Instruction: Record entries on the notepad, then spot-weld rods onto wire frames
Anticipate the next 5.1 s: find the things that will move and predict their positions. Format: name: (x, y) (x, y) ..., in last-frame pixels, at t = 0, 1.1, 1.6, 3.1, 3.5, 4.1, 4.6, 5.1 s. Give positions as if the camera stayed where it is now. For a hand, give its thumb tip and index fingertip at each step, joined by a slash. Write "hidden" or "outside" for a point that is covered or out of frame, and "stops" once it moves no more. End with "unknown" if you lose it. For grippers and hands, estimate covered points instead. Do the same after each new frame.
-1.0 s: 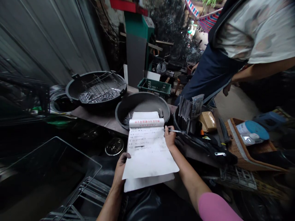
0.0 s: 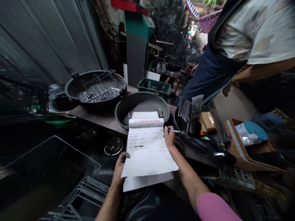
black and silver pen: (174, 131) (176, 141) (176, 146) (174, 147) (168, 146) (159, 138) (163, 138) (162, 137)
right hand: (166, 127)/(166, 130) (169, 134)/(168, 135) (166, 141)/(168, 137) (164, 142)/(167, 138) (169, 139)/(168, 135) (163, 142)/(162, 140) (167, 141)/(166, 141) (166, 140)/(166, 139)

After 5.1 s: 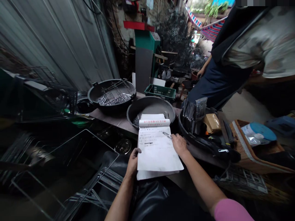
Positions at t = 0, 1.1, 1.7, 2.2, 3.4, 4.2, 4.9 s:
black and silver pen: (168, 136) (164, 147) (170, 153) (164, 175) stops
left hand: (144, 154)/(139, 153) (145, 155)/(139, 153) (145, 155)/(139, 153) (144, 154)/(140, 150) (144, 152)/(140, 144) (144, 152)/(134, 142) (144, 152)/(142, 150)
right hand: (172, 138)/(172, 138) (170, 148)/(168, 146) (173, 160)/(172, 154) (170, 173)/(169, 174) stops

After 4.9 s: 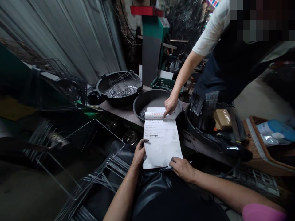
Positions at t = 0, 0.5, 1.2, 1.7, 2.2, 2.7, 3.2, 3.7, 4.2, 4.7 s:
black and silver pen: (166, 168) (166, 167) (160, 138) (165, 139) (159, 145) (153, 152) (153, 147) (160, 148) (157, 159) (156, 159)
right hand: (173, 166)/(172, 167) (172, 168)/(170, 166) (157, 135)/(157, 137) (162, 135)/(162, 136) unknown

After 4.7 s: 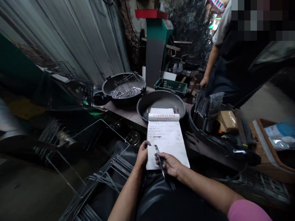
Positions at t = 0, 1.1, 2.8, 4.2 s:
black and silver pen: (160, 161) (157, 159) hidden (177, 123)

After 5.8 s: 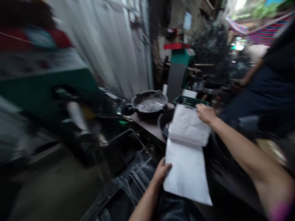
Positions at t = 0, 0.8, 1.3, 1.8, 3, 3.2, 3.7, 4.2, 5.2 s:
white paper notepad: (187, 153) (187, 153) (184, 158) stops
black and silver pen: (192, 108) (192, 113) (192, 162) (199, 199) (196, 179) (197, 180) (191, 176) (180, 170) (173, 165)
right hand: (198, 111)/(198, 110) (191, 117)/(193, 113) (195, 164)/(192, 160) (207, 208)/(199, 194) (196, 183)/(194, 180) (195, 180)/(193, 178) (187, 169)/(186, 170) (179, 163)/(177, 164) (171, 158)/(170, 159)

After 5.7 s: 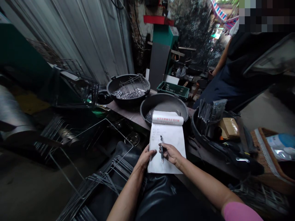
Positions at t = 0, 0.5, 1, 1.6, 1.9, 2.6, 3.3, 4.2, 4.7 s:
black and silver pen: (162, 149) (168, 151) (169, 154) (168, 155) (168, 155) (167, 154) (158, 151) (156, 149) (158, 148)
right hand: (160, 144)/(159, 145) (168, 146)/(166, 146) (169, 148)/(167, 148) (168, 149)/(167, 149) (168, 149)/(167, 149) (167, 149)/(165, 149) (158, 145)/(156, 145) (155, 143)/(153, 143) (158, 143)/(156, 143)

